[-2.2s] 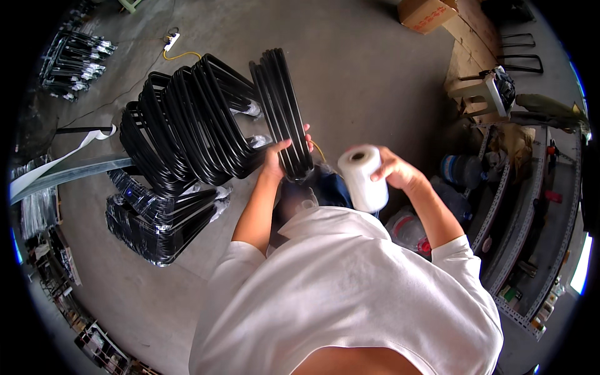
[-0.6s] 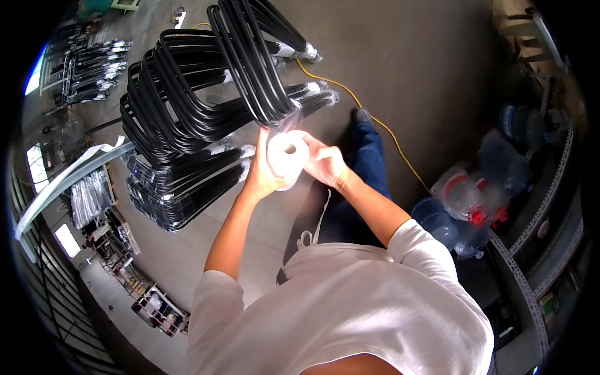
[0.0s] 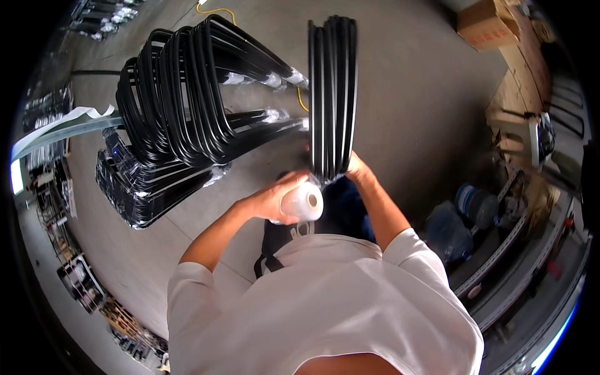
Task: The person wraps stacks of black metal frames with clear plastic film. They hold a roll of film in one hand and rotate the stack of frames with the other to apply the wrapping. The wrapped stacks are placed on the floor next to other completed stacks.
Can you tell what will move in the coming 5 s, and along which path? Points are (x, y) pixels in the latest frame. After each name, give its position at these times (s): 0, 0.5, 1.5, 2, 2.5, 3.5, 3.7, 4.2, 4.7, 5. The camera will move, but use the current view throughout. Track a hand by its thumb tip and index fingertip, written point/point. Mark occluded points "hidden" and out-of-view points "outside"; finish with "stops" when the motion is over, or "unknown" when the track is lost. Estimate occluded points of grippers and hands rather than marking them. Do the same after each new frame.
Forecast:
roll of clear plastic film: (303, 202) (287, 193) (328, 125) (325, 133) (319, 135) (325, 225) (320, 225) (313, 224) (312, 148) (348, 136)
stack of black metal frames: (333, 98) (308, 98) (353, 98) (353, 98) (342, 97) (337, 110) (348, 116) stops
left hand: (294, 219)/(308, 174) (272, 213)/(296, 175) (327, 127)/(325, 96) (300, 125)/(318, 112) (305, 161)/(328, 136) (335, 148)/(352, 154) (321, 153)/(320, 137) (323, 241)/(299, 199) (311, 172)/(300, 136) (345, 163)/(339, 128)
right hand: (321, 148)/(314, 144) (303, 168)/(289, 154) (351, 129)/(345, 114) (355, 155)/(347, 140) (332, 141)/(322, 128) (337, 232)/(321, 208) (322, 235)/(312, 206) (330, 233)/(323, 209) (330, 156)/(325, 118) (347, 158)/(345, 119)

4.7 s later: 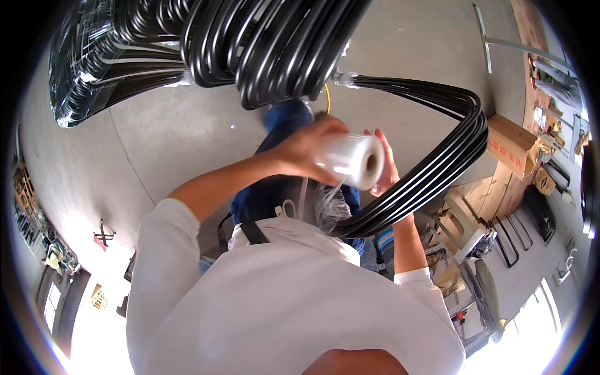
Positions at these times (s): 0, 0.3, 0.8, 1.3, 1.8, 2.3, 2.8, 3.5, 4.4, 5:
roll of clear plastic film: (352, 160) (389, 171) (383, 263) (333, 261) (313, 230) (343, 167) (379, 215) (344, 215) (387, 187) (450, 222)
stack of black metal frames: (433, 175) (433, 175) (438, 198) (429, 202) (435, 204) (435, 204) (435, 204) (444, 193) (458, 183) (458, 183)
left hand: (334, 184)/(347, 134) (368, 196)/(383, 154) (375, 234)/(378, 209) (385, 213)/(389, 190) (291, 233)/(301, 203) (339, 189)/(354, 140) (364, 192)/(381, 174) (444, 164)/(424, 175) (358, 164)/(367, 154) (436, 301)/(453, 188)
right hand: (367, 184)/(377, 133) (378, 196)/(394, 151) (385, 280)/(399, 243) (336, 293)/(343, 229) (300, 243)/(339, 218) (382, 227)/(377, 216) (369, 223)/(387, 197) (332, 225)/(361, 213) (397, 210)/(393, 158) (466, 233)/(451, 212)

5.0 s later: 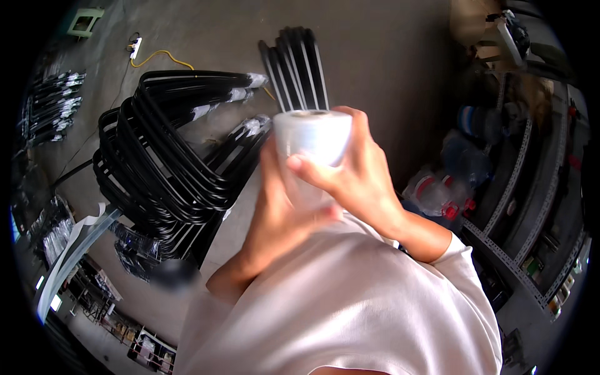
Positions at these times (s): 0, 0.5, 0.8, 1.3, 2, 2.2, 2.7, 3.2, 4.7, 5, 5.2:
roll of clear plastic film: (311, 150) (277, 139) (346, 108) (340, 118) (236, 111) (248, 124) (324, 88) (338, 94) (220, 105) (245, 124) (273, 98)
stack of black metal frames: (298, 80) (298, 80) (298, 80) (314, 113) (301, 122) stops
left hand: (346, 216)/(293, 129) (267, 130)/(284, 125) (298, 110)/(306, 112) (315, 104)/(304, 97) (218, 112)/(237, 106) (226, 118)/(247, 112) (283, 104)/(300, 100) (254, 78)/(262, 40) (218, 100)/(205, 91) (235, 113)/(239, 113) (274, 89)/(280, 86)
right hand: (293, 161)/(341, 120) (298, 129)/(287, 131) (336, 103)/(337, 94) (325, 114)/(325, 113) (268, 60)/(273, 95) (307, 52)/(294, 79) (315, 82)/(299, 90) (332, 80)/(316, 78) (292, 92)/(293, 95) (268, 89)/(260, 103) (286, 81)/(277, 87)

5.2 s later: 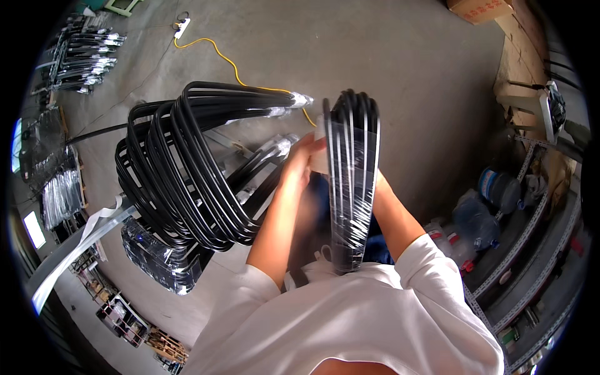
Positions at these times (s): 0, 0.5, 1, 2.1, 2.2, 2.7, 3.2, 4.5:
roll of clear plastic film: (321, 150) (433, 114) (277, 111) (455, 78) (418, 55) (305, 91) (320, 154) (376, 72)
stack of black metal frames: (353, 178) (370, 182) (351, 174) (397, 187) (400, 184) (359, 181) (359, 181) (399, 181)
left hand: (323, 140)/(329, 135) (389, 84)/(389, 102) (256, 93)/(282, 93) (397, 84)/(407, 97) (368, 64)/(397, 84) (263, 76)/(299, 82) (300, 138)/(325, 142) (359, 90)/(388, 89)
right hand: (339, 138)/(328, 142) (450, 85)/(414, 93) (389, 44)/(385, 83) (456, 54)/(443, 63) (403, 27)/(402, 43) (262, 84)/(289, 90) (335, 60)/(332, 79) (344, 53)/(359, 65)

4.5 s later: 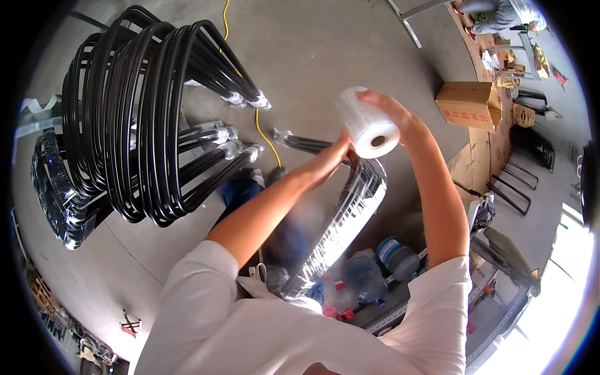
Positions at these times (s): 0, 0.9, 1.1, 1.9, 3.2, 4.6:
roll of clear plastic film: (368, 123) (289, 184) (306, 189) (392, 178) (372, 226) (129, 352)
stack of black metal frames: (342, 223) (319, 214) (319, 214) (338, 218) (342, 221) outside
left hand: (348, 130)/(366, 141) (275, 167)/(300, 177) (307, 181)/(317, 199) (355, 137)/(357, 148) (317, 253)/(316, 238) outside
right hand: (358, 93)/(356, 108) (312, 195)/(297, 195) (326, 203)/(309, 200) (412, 180)/(395, 160) (394, 233)/(377, 211) (123, 358)/(114, 341)

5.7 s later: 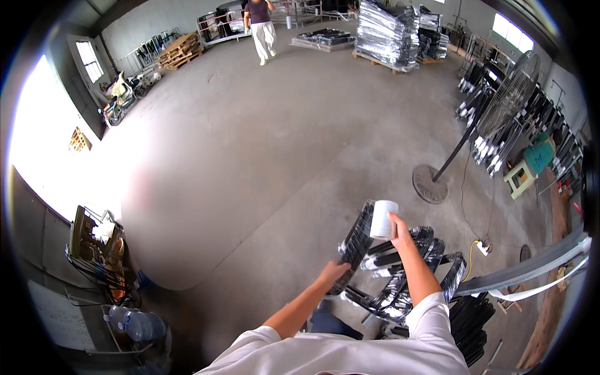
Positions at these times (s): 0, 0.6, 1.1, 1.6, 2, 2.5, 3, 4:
roll of clear plastic film: (383, 220) (418, 269) (410, 288) (380, 283) (404, 284) (410, 283) (370, 346) outside
stack of black metal frames: (356, 244) (386, 256) (391, 244) stops
left hand: (350, 266)/(346, 268) (371, 273)/(371, 270) (435, 338)/(450, 331) outside (409, 267)/(415, 251) (384, 281)/(396, 263) (391, 284)/(401, 263) (370, 299)/(378, 286)
right hand: (390, 214)/(383, 213) (433, 269)/(420, 256) (421, 300)/(406, 279) (390, 286)/(381, 274) (420, 287)/(403, 272) (424, 288)/(409, 272) (386, 351)/(382, 336) outside

